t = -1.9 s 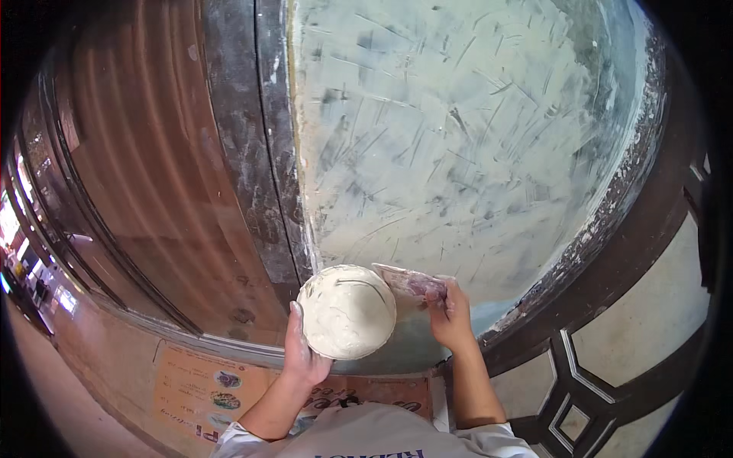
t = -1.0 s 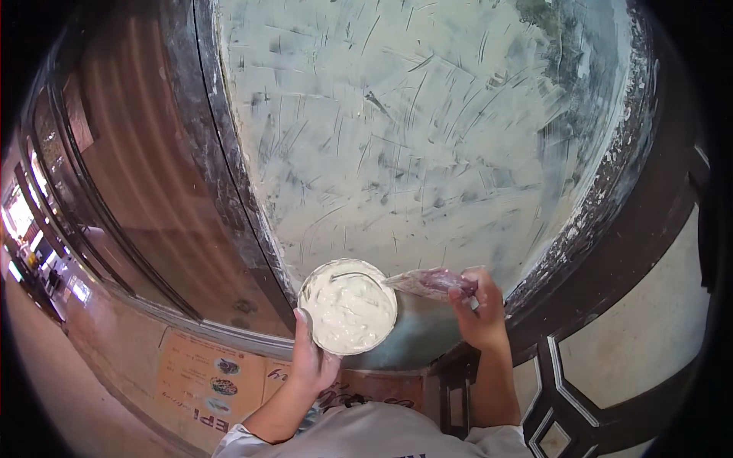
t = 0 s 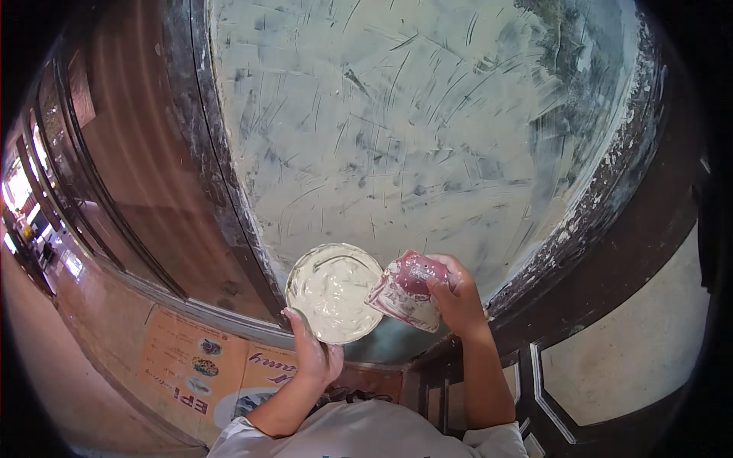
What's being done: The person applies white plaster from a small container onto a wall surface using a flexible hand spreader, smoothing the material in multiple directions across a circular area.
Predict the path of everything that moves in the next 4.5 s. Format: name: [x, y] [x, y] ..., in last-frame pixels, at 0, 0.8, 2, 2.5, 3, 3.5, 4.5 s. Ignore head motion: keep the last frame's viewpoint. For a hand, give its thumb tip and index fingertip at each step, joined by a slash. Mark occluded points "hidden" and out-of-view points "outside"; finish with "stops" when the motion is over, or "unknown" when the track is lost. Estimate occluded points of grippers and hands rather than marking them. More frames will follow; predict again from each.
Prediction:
small round container of white plaster: [336, 293] [303, 298] [307, 316] [322, 317] [324, 318] [334, 317] [328, 322]
pink plaster-covered hand spreader: [409, 291] [378, 300] [479, 224] [455, 225] [507, 235] [510, 242] [366, 316]
left hand: [285, 307]/[314, 284] [255, 302]/[286, 286] [259, 310]/[291, 297] [272, 310]/[304, 298] [277, 310]/[309, 298] [286, 306]/[319, 296] [286, 311]/[318, 303]
right hand: [431, 279]/[426, 258] [397, 302]/[403, 282] [485, 230]/[493, 229] [467, 228]/[485, 219] [519, 244]/[524, 241] [517, 249]/[526, 248] [363, 314]/[368, 291]

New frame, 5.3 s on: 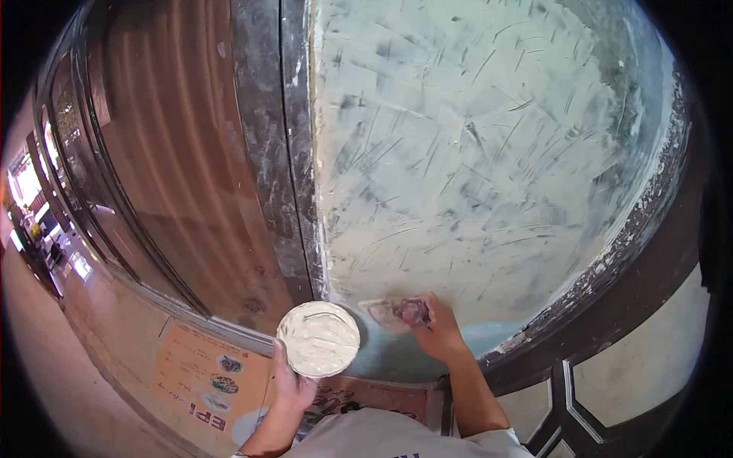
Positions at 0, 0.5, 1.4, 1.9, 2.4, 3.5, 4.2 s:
small round container of white plaster: [318, 339] [300, 342] [302, 339] [316, 337] [342, 336] [331, 336] [331, 343]
pink plaster-covered hand spreader: [396, 314] [377, 287] [429, 257] [480, 258] [404, 328] [427, 272] [415, 269]
left hand: [273, 340]/[302, 325] [256, 341]/[285, 327] [258, 334]/[288, 323] [269, 334]/[301, 320] [295, 334]/[324, 319] [283, 336]/[312, 318] [284, 342]/[315, 327]
right hand: [403, 320]/[407, 306] [395, 288]/[395, 277] [438, 262]/[445, 258] [496, 268]/[502, 260] [406, 313]/[401, 298] [441, 275]/[448, 266] [440, 269]/[447, 259]

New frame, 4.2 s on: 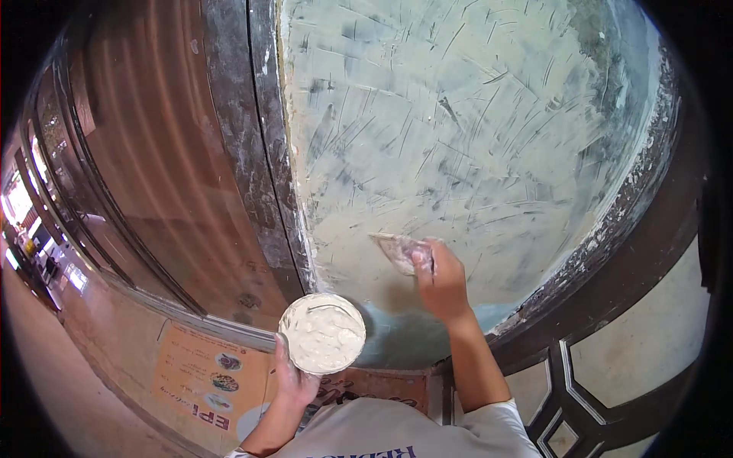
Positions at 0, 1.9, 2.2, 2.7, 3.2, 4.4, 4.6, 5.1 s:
small round container of white plaster: [322, 333] [315, 316] [330, 326] [329, 328] [333, 329] [335, 333] [336, 333] [319, 329]
pink plaster-covered hand spreader: [401, 253] [386, 298] [363, 289] [349, 295] [361, 306] [362, 340] [364, 324] [357, 320]
left hand: [275, 334]/[305, 317] [269, 329]/[291, 307] [282, 333]/[308, 313] [287, 329]/[311, 316] [287, 324]/[317, 312] unknown
right hand: [426, 252]/[433, 242] [400, 291]/[401, 277] [378, 292]/[376, 274] [361, 311]/[350, 292] [372, 311]/[358, 300] [364, 331]/[355, 313] [367, 320]/[359, 300] [371, 341]/[350, 335]

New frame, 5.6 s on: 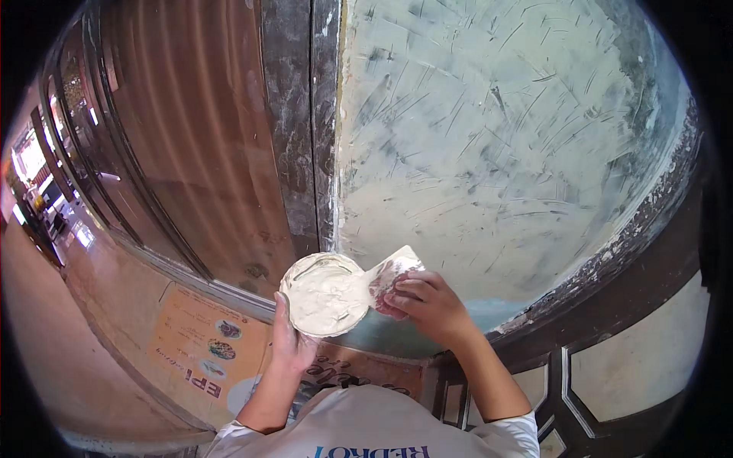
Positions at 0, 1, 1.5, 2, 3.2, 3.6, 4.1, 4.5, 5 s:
small round container of white plaster: [325, 294] [335, 310] [334, 306] [334, 302] [338, 308] [347, 314] [344, 315] [335, 306] [355, 324]
pink plaster-covered hand spreader: [393, 279] [417, 300] [421, 300] [382, 284] [409, 281] [392, 286] [402, 283] [435, 285] [480, 259]
right hand: [407, 312]/[390, 298] [421, 276]/[420, 279] [422, 283]/[419, 279] [396, 310]/[383, 295] [421, 268]/[417, 249] [408, 269]/[402, 248] [413, 290]/[415, 268] [441, 288]/[451, 278] [493, 262]/[501, 255]

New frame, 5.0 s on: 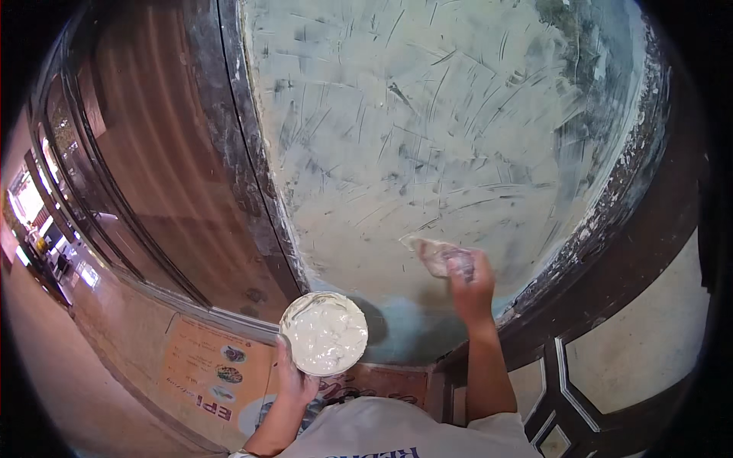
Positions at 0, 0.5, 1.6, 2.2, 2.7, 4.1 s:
small round container of white plaster: [324, 333] [336, 334] [331, 327] [320, 319] [309, 316] [364, 327]
pink plaster-covered hand spreader: [440, 258] [437, 251] [460, 236] [420, 236] [513, 226] [415, 302]
left hand: [276, 335]/[305, 318] [288, 335]/[315, 319] [285, 325]/[314, 310] [275, 315]/[304, 304] [264, 310]/[295, 298] [315, 325]/[348, 310]
right hand: [454, 259]/[462, 251] [446, 257]/[453, 251] [460, 239]/[464, 234] [434, 240]/[443, 234] [518, 232]/[529, 232] [429, 322]/[421, 309]

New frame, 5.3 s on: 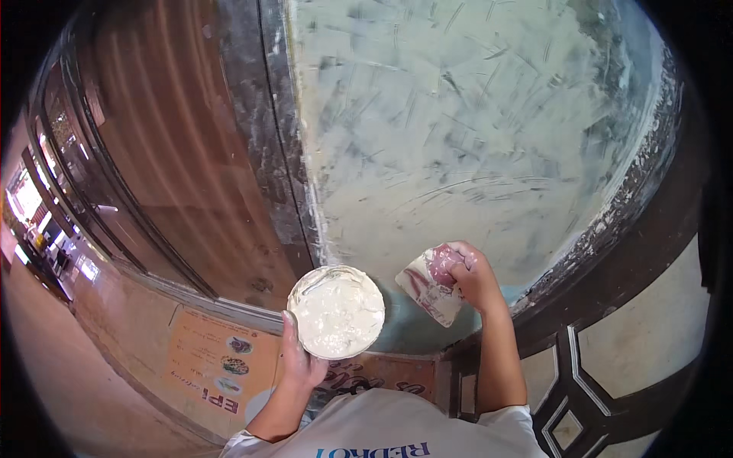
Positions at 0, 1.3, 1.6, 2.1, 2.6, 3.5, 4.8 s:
small round container of white plaster: [336, 313] [296, 307] [308, 306] [341, 308] [360, 307] [369, 310] [375, 317]
pink plaster-covered hand spreader: [434, 282] [301, 266] [323, 275] [374, 281] [412, 287] [479, 266] [521, 247]
left hand: [283, 312]/[314, 294] [250, 298]/[283, 287] [260, 299]/[292, 287] [291, 302]/[322, 287] [312, 304]/[341, 289] [324, 303]/[352, 291] [328, 311]/[357, 298]
right hand: [445, 265]/[436, 254] [307, 257]/[303, 233] [330, 262]/[326, 238] [374, 277]/[366, 255] [417, 284]/[414, 264] [488, 270]/[492, 266] [528, 251]/[527, 249]

